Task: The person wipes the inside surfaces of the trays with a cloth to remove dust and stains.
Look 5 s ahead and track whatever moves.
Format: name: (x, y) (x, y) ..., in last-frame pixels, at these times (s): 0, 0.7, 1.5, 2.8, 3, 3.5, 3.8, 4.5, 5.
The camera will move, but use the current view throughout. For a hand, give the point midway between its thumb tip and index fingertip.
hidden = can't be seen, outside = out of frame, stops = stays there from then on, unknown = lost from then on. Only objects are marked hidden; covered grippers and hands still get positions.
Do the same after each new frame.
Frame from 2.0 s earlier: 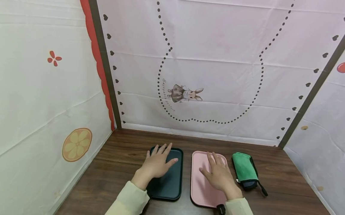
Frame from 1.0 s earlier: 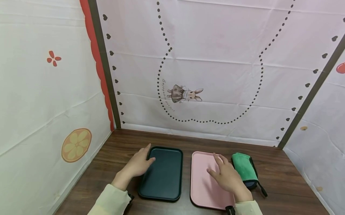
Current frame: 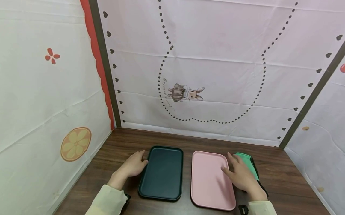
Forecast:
right hand: (217, 159) (227, 158) (234, 162) (233, 164) (233, 163) (234, 162) (234, 162) (234, 161) (235, 159)

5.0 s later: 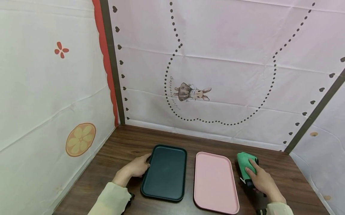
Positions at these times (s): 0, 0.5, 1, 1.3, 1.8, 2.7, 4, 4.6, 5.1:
green cloth with black trim: (248, 168) (245, 165) (240, 162) (237, 161) (232, 162) (221, 163) (204, 163) (197, 162) (193, 162)
right hand: (239, 161) (237, 157) (232, 155) (229, 155) (224, 155) (213, 156) (197, 156) (190, 156) (186, 155)

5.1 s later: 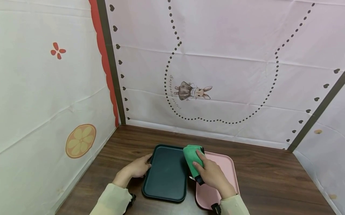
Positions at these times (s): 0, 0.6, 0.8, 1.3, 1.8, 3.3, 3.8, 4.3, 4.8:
green cloth with black trim: (195, 162) (188, 162) (186, 163) (182, 163) (178, 163) (177, 161) (177, 160) (176, 159) (174, 159)
right hand: (187, 155) (181, 155) (178, 155) (174, 155) (171, 156) (170, 156) (170, 155) (169, 154) (167, 154)

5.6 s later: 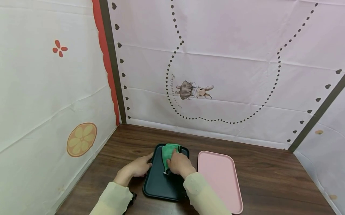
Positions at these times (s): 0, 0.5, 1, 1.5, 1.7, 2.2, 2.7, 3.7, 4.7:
green cloth with black trim: (171, 158) (168, 158) (166, 157) (165, 158) (164, 158) (163, 160) (163, 160) (163, 161) (163, 166)
right hand: (164, 153) (161, 153) (159, 153) (158, 153) (158, 154) (157, 156) (158, 155) (154, 157) (152, 162)

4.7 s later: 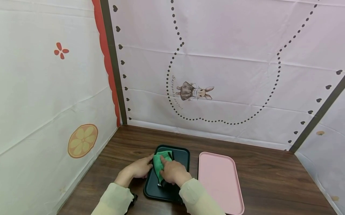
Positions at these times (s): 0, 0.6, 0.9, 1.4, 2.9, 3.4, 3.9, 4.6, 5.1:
green cloth with black trim: (163, 167) (162, 170) (162, 171) (161, 174) (159, 177) (160, 178) (161, 178) (163, 178) (164, 178)
right hand: (153, 163) (151, 166) (151, 167) (150, 169) (148, 173) (149, 174) (150, 173) (151, 174) (153, 174)

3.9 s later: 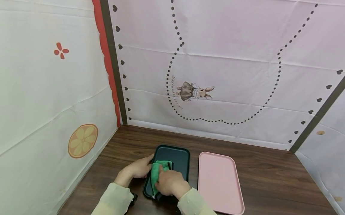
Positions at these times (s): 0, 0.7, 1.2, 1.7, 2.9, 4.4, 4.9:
green cloth with black trim: (161, 178) (163, 178) (164, 178) (167, 178) (170, 179) (176, 180) (178, 180)
right hand: (150, 173) (152, 175) (153, 174) (155, 174) (159, 175) (165, 176) (166, 176)

